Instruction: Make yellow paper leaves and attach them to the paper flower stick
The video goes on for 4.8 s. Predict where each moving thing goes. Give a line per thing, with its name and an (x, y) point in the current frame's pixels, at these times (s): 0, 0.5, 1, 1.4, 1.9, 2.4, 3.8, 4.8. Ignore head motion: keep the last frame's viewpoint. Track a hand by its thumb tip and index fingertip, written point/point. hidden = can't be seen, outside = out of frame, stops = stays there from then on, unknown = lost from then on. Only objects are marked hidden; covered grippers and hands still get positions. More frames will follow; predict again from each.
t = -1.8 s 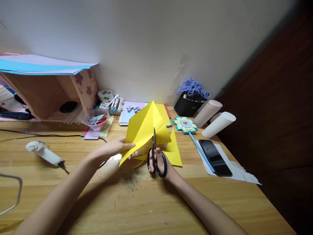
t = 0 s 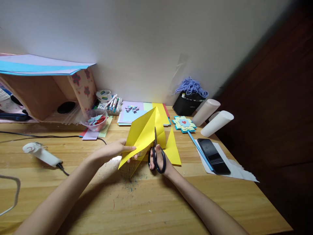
yellow diamond-shaped paper leaf: (141, 134) (141, 137) (142, 137) (142, 137) (142, 140) stops
left hand: (138, 149)/(139, 153) (139, 148)/(141, 149) (142, 146)/(140, 144) (141, 146)/(140, 143) (142, 150)/(142, 146) stops

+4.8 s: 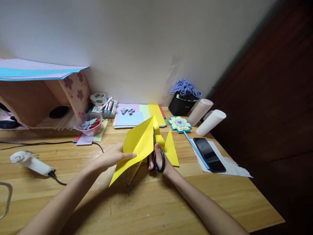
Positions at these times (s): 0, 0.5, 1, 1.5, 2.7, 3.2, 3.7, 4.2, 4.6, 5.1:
black-handled scissors: (156, 150) (156, 150) (156, 149) (157, 148) (159, 147) (160, 147) (161, 147) (162, 146) (162, 146) (165, 142)
yellow diamond-shaped paper leaf: (137, 145) (138, 146) (138, 146) (138, 147) (139, 150) stops
pointed yellow paper offcut: (159, 136) (159, 137) (159, 138) (159, 139) hidden hidden hidden hidden hidden (145, 124)
left hand: (137, 156)/(138, 152) (139, 157)/(140, 153) (139, 158)/(140, 152) (139, 159)/(140, 153) (139, 162)/(139, 158) (139, 163)/(139, 158) (140, 164)/(141, 158) (140, 165)/(141, 160) (140, 166)/(143, 158) (140, 163)/(141, 157)
right hand: (157, 144)/(149, 161) (156, 144)/(147, 159) (156, 145)/(150, 160) (157, 144)/(149, 158) (160, 141)/(148, 155) (161, 141)/(148, 152) (161, 140)/(149, 150) (161, 139)/(149, 143) (162, 139)/(149, 142) (169, 136)/(159, 145)

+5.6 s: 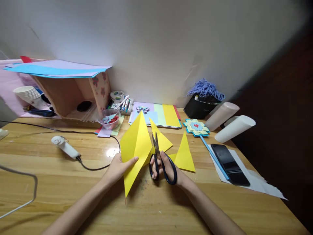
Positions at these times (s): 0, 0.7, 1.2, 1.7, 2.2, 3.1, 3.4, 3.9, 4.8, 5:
black-handled scissors: (158, 158) (169, 146) (153, 154) stops
yellow diamond-shaped paper leaf: (135, 148) (137, 154) (134, 152) stops
left hand: (138, 157)/(138, 154) (138, 163)/(139, 160) (134, 158)/(136, 157) (132, 158)/(135, 156) (134, 159)/(137, 157) stops
right hand: (160, 150)/(152, 163) (164, 144)/(164, 150) (152, 146)/(149, 164) (148, 146)/(147, 162) (147, 148)/(145, 161) (148, 148)/(145, 157) (151, 145)/(145, 159) (150, 147)/(144, 155) (149, 148)/(145, 159) (148, 147)/(145, 159)

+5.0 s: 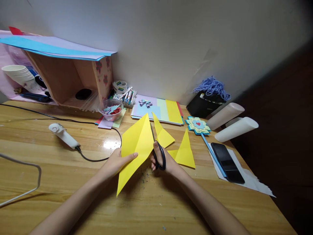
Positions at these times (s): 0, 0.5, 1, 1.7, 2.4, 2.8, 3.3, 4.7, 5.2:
black-handled scissors: (156, 148) (156, 147) (155, 147) (157, 146) (158, 146) (157, 145) (166, 140) (203, 143) (179, 138)
yellow diamond-shaped paper leaf: (136, 148) (136, 148) (136, 147) (137, 148) (138, 151) (138, 151) (135, 145) (127, 130) (127, 130)
pointed yellow paper offcut: (184, 155) (184, 155) (184, 155) (184, 155) (184, 155) (184, 155) (184, 155) (187, 143) (165, 145)
pointed yellow paper offcut: (162, 136) (162, 136) (162, 136) (162, 136) (162, 136) (162, 136) (162, 136) (176, 151) (170, 151)
left hand: (138, 154)/(138, 151) (139, 154)/(139, 152) (138, 153)/(139, 152) (139, 155)/(140, 152) (141, 158)/(142, 156) (142, 158)/(142, 157) (137, 152)/(137, 151) (160, 142)/(160, 143) (155, 146)/(156, 142)
right hand: (154, 142)/(148, 153) (151, 142)/(146, 151) (149, 143)/(147, 151) (154, 141)/(146, 148) (153, 140)/(147, 150) (151, 141)/(149, 149) (167, 132)/(160, 144) (186, 147)/(187, 142) (176, 139)/(178, 140)

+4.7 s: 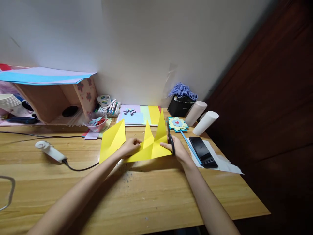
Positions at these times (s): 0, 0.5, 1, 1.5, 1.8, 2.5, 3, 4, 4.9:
black-handled scissors: (170, 138) (157, 138) stops
yellow diamond-shaped paper leaf: (112, 140) (112, 140) (112, 140) (112, 140) (112, 140) (112, 140) (112, 140) (111, 145) (127, 152)
pointed yellow paper offcut: (161, 141) (144, 146) (128, 147) (115, 143) (114, 151) (109, 150) (106, 155) (89, 121) (95, 119)
pointed yellow paper offcut: (146, 148) (142, 148) (126, 148) (114, 144) (113, 152) (108, 151) (106, 156) (89, 121) (95, 119)
left hand: (141, 144)/(142, 145) (136, 148)/(138, 145) (119, 147)/(122, 144) (112, 142)/(115, 146) (107, 142)/(113, 149) (109, 148)/(114, 148) (106, 146)/(111, 144) (103, 146)/(102, 143) (116, 155)/(116, 153)
right hand: (160, 144)/(163, 140) (156, 139)/(158, 140) (141, 136)/(140, 142) (129, 141)/(118, 138) (127, 142)/(117, 142) (122, 141)/(115, 135) (110, 154)/(99, 143) (87, 126)/(93, 121) (137, 166)/(132, 161)

